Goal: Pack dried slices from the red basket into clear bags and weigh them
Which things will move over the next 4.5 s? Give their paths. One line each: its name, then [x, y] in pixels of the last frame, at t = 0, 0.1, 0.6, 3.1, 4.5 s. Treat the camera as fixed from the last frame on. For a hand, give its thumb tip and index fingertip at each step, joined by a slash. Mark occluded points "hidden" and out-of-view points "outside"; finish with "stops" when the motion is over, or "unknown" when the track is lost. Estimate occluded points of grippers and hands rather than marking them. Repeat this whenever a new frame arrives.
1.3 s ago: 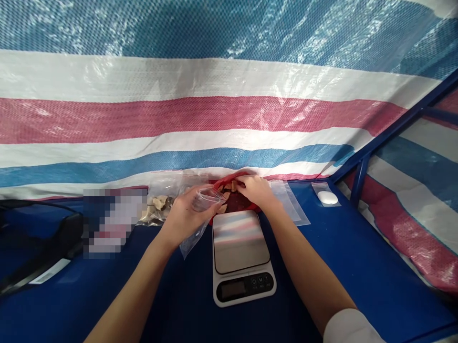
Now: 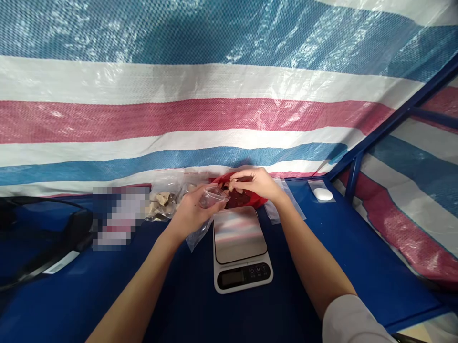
clear zip bag: [205, 213] [207, 214] [214, 219] [210, 210] [194, 211]
tan dried slice: [231, 186] [231, 186] [219, 192] hidden hidden
left hand: [225, 202]/[223, 186] [228, 204]/[225, 186] [233, 205]/[230, 186] [225, 202]/[220, 180] [214, 201]/[210, 185]
right hand: [232, 184]/[229, 185] [232, 185]/[229, 185] [222, 194]/[214, 194] [232, 187]/[229, 187] [225, 200]/[219, 201]

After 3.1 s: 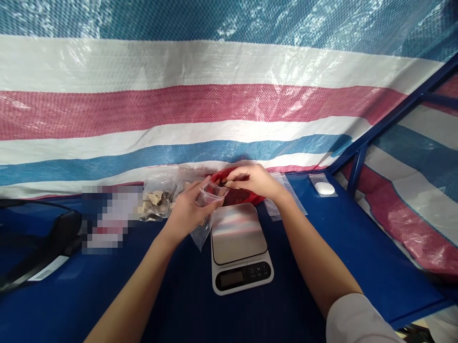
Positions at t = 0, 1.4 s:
clear zip bag: [206, 210] [189, 211]
left hand: [222, 200]/[216, 177] [210, 200]/[205, 182]
right hand: [229, 184]/[226, 184] [222, 197]/[216, 199]

